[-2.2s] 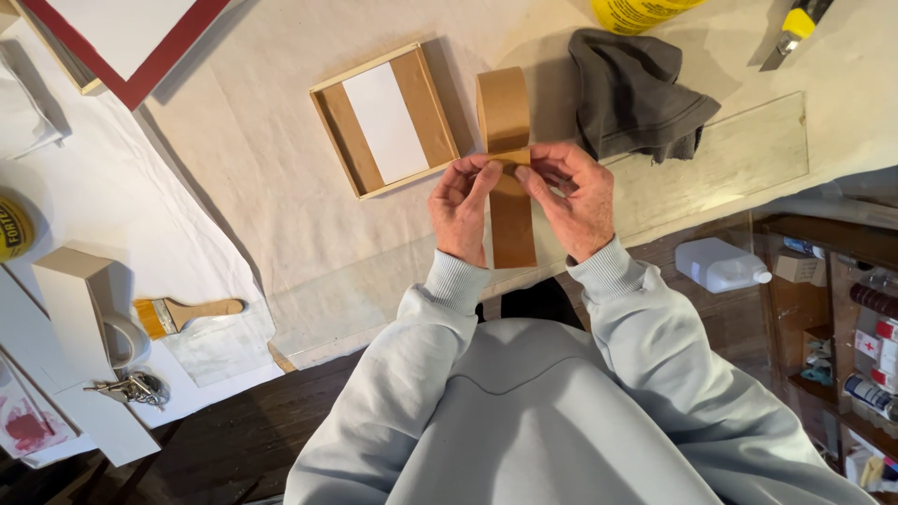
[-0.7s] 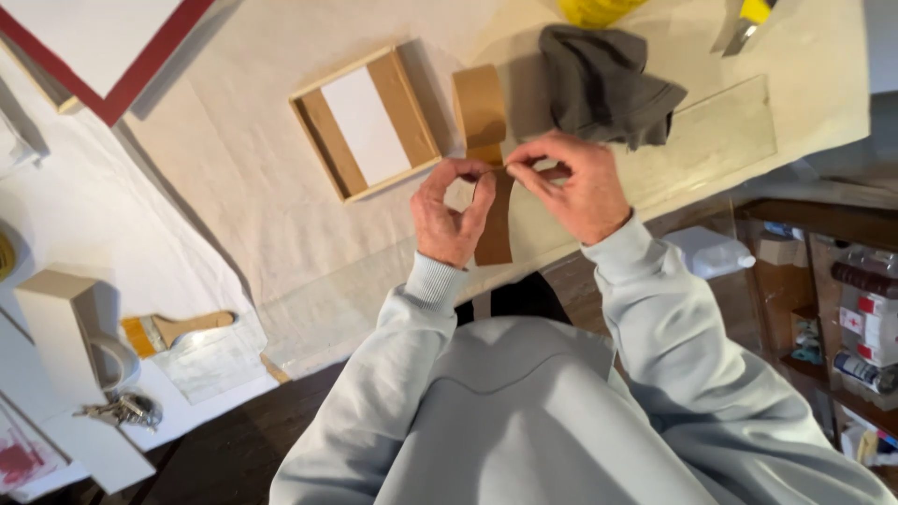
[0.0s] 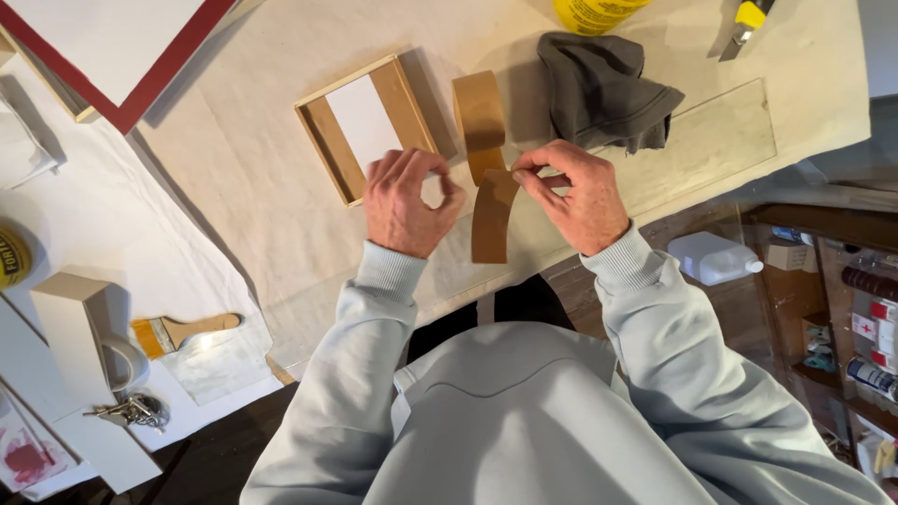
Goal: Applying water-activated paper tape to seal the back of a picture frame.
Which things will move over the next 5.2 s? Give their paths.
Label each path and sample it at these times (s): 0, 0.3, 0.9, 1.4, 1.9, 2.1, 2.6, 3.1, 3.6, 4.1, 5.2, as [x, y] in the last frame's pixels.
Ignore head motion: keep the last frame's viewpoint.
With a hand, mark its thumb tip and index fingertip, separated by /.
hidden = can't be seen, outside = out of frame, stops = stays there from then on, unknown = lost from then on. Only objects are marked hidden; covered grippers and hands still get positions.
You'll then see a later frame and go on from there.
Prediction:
strip of brown paper tape: [491, 216] [498, 221] [496, 227] [478, 228] [481, 226] [482, 230] [483, 227] [484, 224] [485, 229] [486, 233] [484, 240]
yellow and black utility knife: [751, 15] [751, 15] [751, 15] outside [591, 160] [577, 161] [579, 160] [567, 151] [576, 146] [573, 143] [570, 136]
left hand: [444, 183]/[444, 174] [489, 176]/[489, 175] [464, 200]/[467, 185] [458, 204]/[454, 191] [466, 194]/[457, 184] [471, 197]/[460, 185] [466, 193]/[461, 182] [480, 195]/[466, 184] [482, 199]/[467, 186] [488, 204]/[473, 182] [494, 209]/[480, 184]
right hand: [520, 170]/[520, 165] [512, 166]/[512, 159] [762, 24]/[789, 20] [811, 35]/[816, 22] [573, 158]/[575, 142] [550, 165]/[552, 145] [546, 169]/[548, 151] [541, 151]/[539, 133] [552, 150]/[548, 135] [546, 154]/[546, 137] [538, 155]/[538, 137]

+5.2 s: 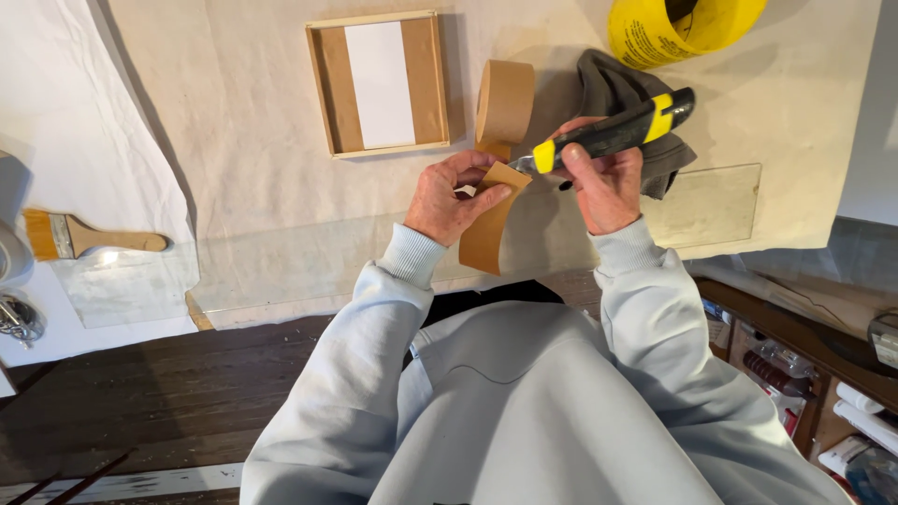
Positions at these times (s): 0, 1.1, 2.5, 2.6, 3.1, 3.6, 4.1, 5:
strip of brown paper tape: [487, 219] [505, 159] [448, 279] [436, 268] [406, 257] stops
yellow and black utility knife: [613, 132] [782, 82] [746, 137] stops
foam brush with wooden handle: [694, 2] [694, 2] [694, 2] [694, 2] [694, 2] outside [678, 4] [596, 294]
yellow plastic tub: [682, 27] [682, 27] [682, 27] [682, 27] [682, 27] [660, 23] [650, 19] [630, 78]
left hand: [508, 188]/[499, 161] [517, 166]/[491, 126] [395, 305]/[398, 312] [389, 291]/[390, 297] [682, 169]/[620, 41] [663, 83]/outside [657, 76]/outside [426, 330]/[421, 314]
right hand: [569, 145]/[570, 130] [766, 82]/[795, 83] [475, 304]/[478, 267] [470, 289]/[470, 258] [730, 9]/outside outside outside [604, 304]/[610, 292]

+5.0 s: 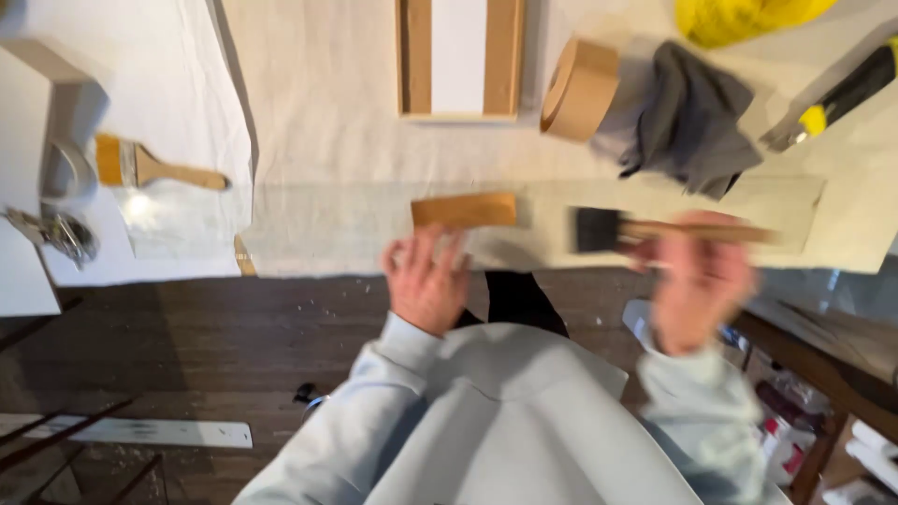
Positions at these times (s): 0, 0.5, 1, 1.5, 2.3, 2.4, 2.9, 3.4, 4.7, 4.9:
strip of brown paper tape: [464, 212] [471, 198] [464, 206] [465, 206] [463, 201] [462, 200] [440, 187] hidden [462, 210] [466, 207]
foam brush with wooden handle: [659, 231] [478, 215] [573, 216] [572, 212] [506, 215] [545, 210] [439, 199] [401, 188] outside outside
left hand: [474, 250]/[473, 228] [432, 253]/[417, 220] [419, 239]/[413, 220] [407, 244]/[413, 220] [416, 239]/[414, 213] [415, 238]/[413, 211] [527, 252]/[497, 221] [532, 236]/[500, 215] [478, 231]/[477, 192] [474, 228]/[476, 189]
right hand: [683, 224]/[693, 211] [456, 223]/[459, 215] [556, 225]/[559, 220] [557, 223]/[560, 216] [491, 230]/[494, 222] [534, 224]/[535, 215] [415, 220]/[418, 211] [364, 208]/[370, 198] outside outside

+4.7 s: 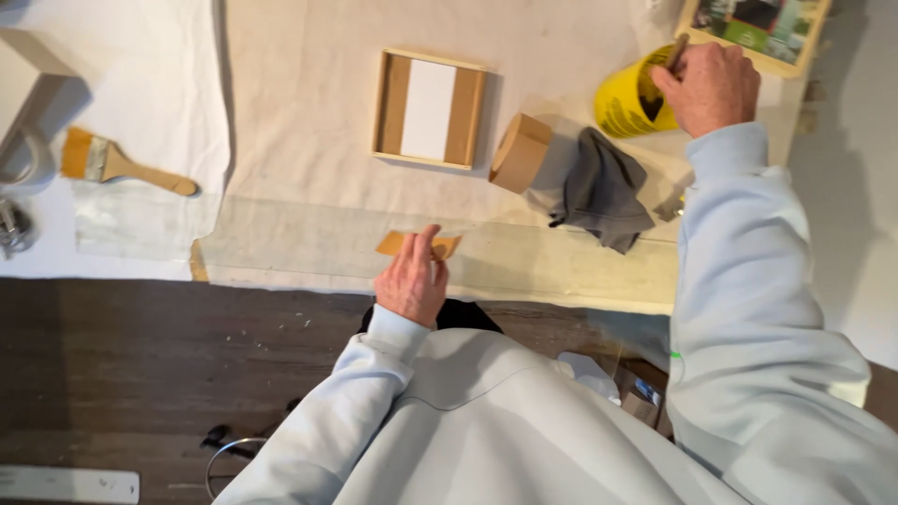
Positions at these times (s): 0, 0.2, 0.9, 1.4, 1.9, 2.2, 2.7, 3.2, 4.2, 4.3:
roll of brown paper tape: [521, 153] [521, 153] [521, 153] [525, 100] [543, 49] [533, 4] [533, 4] [533, 4] hidden hidden
strip of brown paper tape: [418, 245] [420, 241] [399, 208] [397, 195] [408, 173] [419, 153] [421, 157] [432, 129] [426, 119] [426, 119]
left hand: [433, 261]/[435, 224] [430, 256]/[434, 220] [416, 231]/[420, 172] [402, 211]/[412, 161] [401, 195]/[396, 127] [412, 177]/[406, 110] [406, 180]/[411, 120] [389, 137]/[382, 89] [373, 120]/[369, 69] [372, 120]/[369, 69]
right hand: [660, 71]/[680, 71] [670, 69]/[669, 78] [492, 212]/[497, 193] [514, 151]/[536, 82] [535, 86]/[560, 7] [469, 111]/[460, 82] [446, 149]/[448, 142] [481, 126]/[486, 130] [473, 132]/[478, 131] [473, 133]/[479, 130]

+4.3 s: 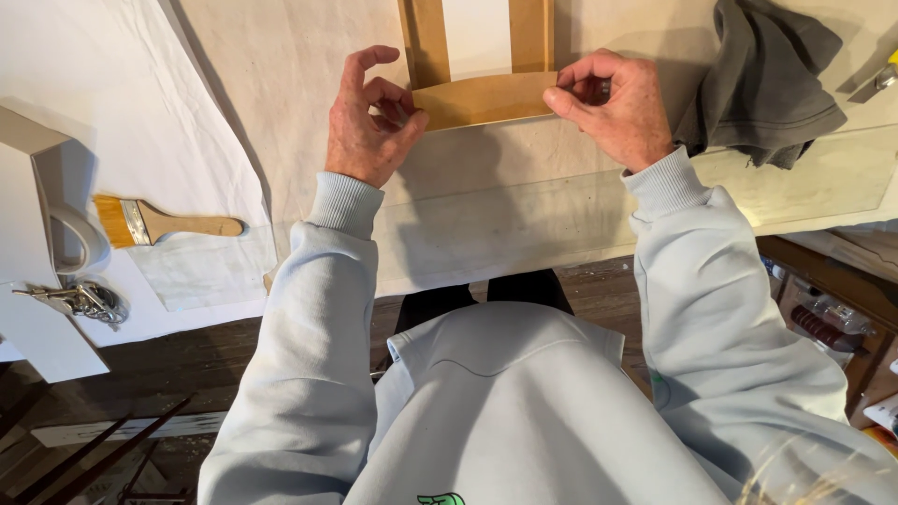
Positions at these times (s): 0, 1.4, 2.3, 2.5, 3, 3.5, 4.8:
left hand: [416, 124]/[395, 59] [418, 121]/[394, 57] [408, 128]/[384, 63] [405, 136]/[377, 82] [412, 129]/[381, 80] [412, 132]/[385, 79] [413, 78]/[399, 79]
right hand: [552, 100]/[560, 94] [548, 102]/[561, 93] [566, 91]/[580, 58] [561, 110]/[581, 69] [551, 107]/[574, 71] stops

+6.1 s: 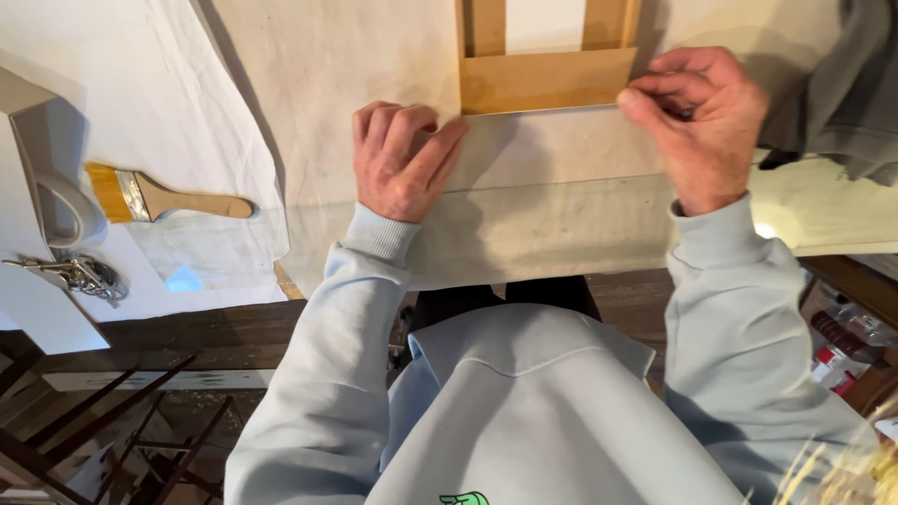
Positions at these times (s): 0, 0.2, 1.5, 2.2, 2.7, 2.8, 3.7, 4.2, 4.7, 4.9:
left hand: [458, 126]/[460, 119] [458, 118]/[464, 113] [455, 112]/[459, 113] [453, 135]/[459, 112] outside outside outside [491, 173]/[485, 106] [488, 213]/[475, 152] [488, 310]/[491, 304]
right hand: [623, 105]/[656, 67] [624, 108]/[658, 71] [613, 105]/[647, 72] [642, 48]/[670, 23] outside outside outside [491, 182]/[481, 124] [698, 192]/[724, 135] [713, 277]/[697, 259]

